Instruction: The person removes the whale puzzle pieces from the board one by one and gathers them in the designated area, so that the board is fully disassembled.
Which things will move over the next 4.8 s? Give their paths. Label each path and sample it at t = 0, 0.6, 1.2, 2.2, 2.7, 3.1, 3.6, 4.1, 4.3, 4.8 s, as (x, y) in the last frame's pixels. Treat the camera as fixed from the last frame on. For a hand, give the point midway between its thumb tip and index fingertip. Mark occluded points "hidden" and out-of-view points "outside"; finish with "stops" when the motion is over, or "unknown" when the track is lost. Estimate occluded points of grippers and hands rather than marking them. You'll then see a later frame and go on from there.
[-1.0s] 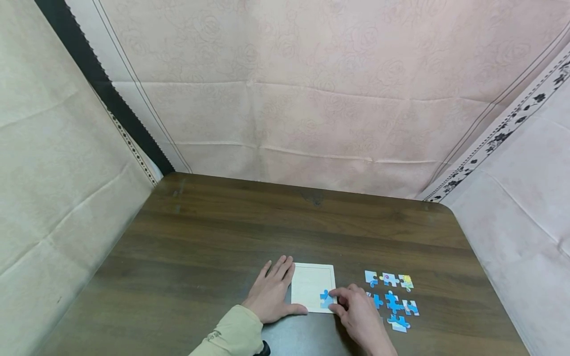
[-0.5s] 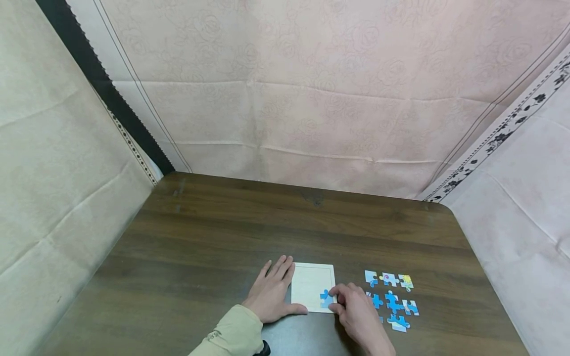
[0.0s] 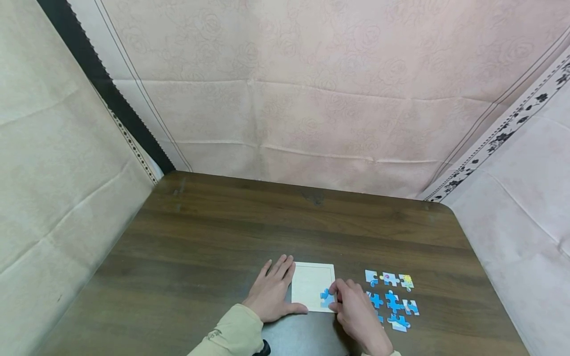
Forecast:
blue corner puzzle piece: (327, 299) (327, 299) (327, 299) (329, 301) (336, 298) (344, 299) (351, 300) (360, 299) (365, 299) (377, 299)
right hand: (327, 300) (328, 301) (328, 300) (330, 299) (337, 297) (344, 295) (351, 296) (361, 295) (366, 295) (379, 294)

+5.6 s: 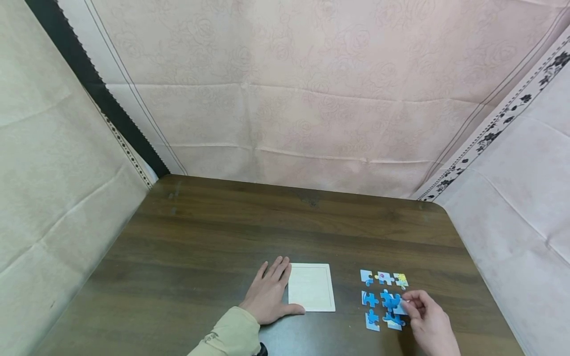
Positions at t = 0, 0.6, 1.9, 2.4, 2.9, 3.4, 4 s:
blue corner puzzle piece: (399, 306) (411, 314) (412, 322) stops
right hand: (402, 300) (415, 307) (415, 316) stops

